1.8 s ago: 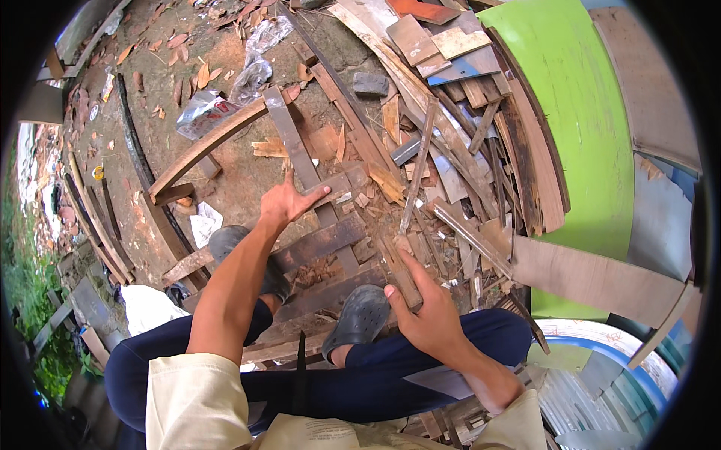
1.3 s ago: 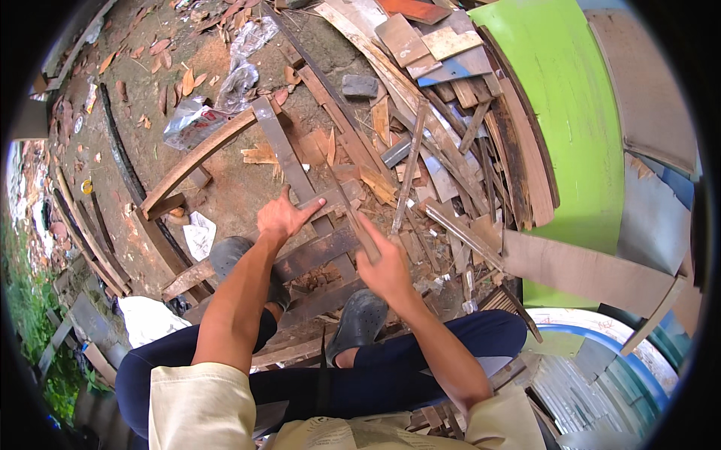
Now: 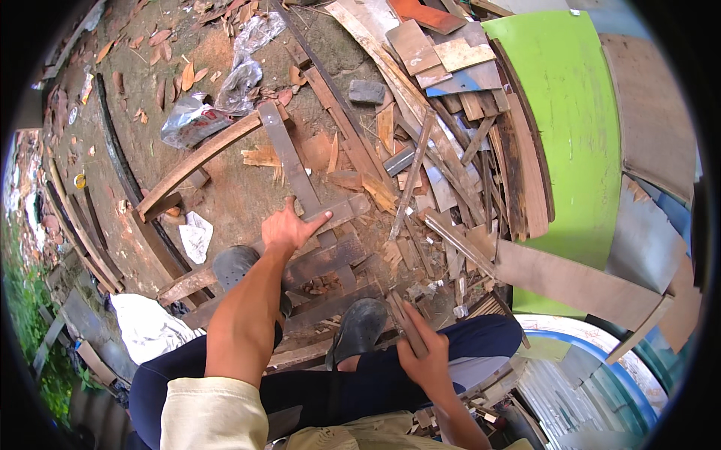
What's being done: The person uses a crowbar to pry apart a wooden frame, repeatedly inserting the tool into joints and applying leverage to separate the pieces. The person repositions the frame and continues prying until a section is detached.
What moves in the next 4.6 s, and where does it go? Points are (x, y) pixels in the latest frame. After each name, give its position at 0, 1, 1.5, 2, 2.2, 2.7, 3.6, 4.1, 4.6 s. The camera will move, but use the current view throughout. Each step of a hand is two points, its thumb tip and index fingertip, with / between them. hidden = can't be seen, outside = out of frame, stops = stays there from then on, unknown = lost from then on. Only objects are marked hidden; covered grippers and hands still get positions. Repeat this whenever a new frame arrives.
hand saw with wooden handle: (391, 295) (365, 236) (358, 209) (356, 206) (378, 282) (392, 306) (377, 278) (384, 297) (395, 315)
right hand: (398, 324)/(400, 287) (378, 277)/(379, 239) (372, 260)/(373, 225) (370, 258)/(373, 223) (394, 322)/(395, 283) (401, 340)/(405, 300) (390, 326)/(394, 283) (394, 336)/(397, 298) (404, 351)/(408, 313)

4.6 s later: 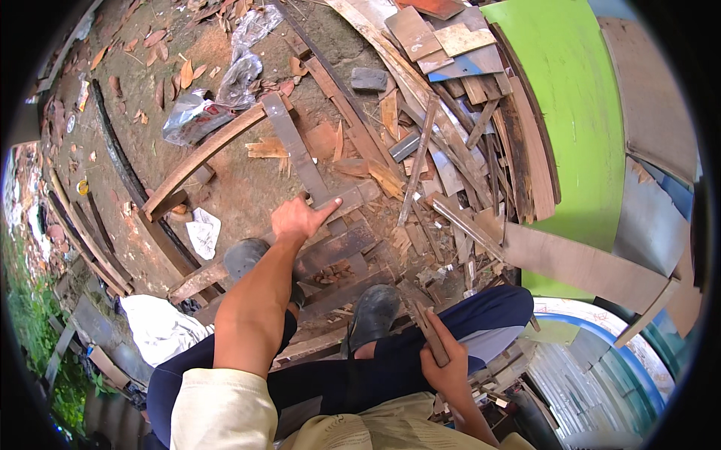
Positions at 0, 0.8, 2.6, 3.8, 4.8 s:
hand saw with wooden handle: (411, 300) (378, 229) (378, 224) (405, 284) (387, 249)
right hand: (421, 336)/(423, 298) (393, 275)/(394, 239) (395, 288)/(400, 254) (420, 332)/(425, 297) (400, 300)/(406, 264)

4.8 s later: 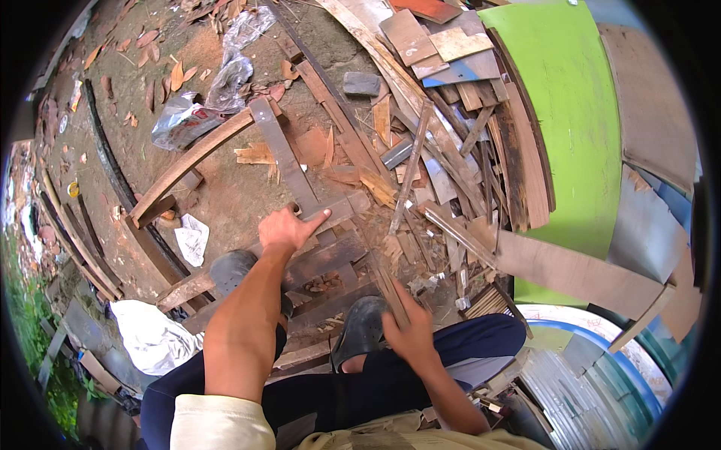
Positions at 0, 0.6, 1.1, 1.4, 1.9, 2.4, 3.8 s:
hand saw with wooden handle: (374, 260) (355, 201) (355, 206) (396, 303) (391, 293) (377, 265) (383, 284)
right hand: (388, 312)/(394, 275) (365, 249)/(371, 218) (364, 254)/(373, 223) (404, 343)/(409, 306) (400, 335)/(406, 301) (387, 312)/(390, 277) (394, 321)/(400, 287)

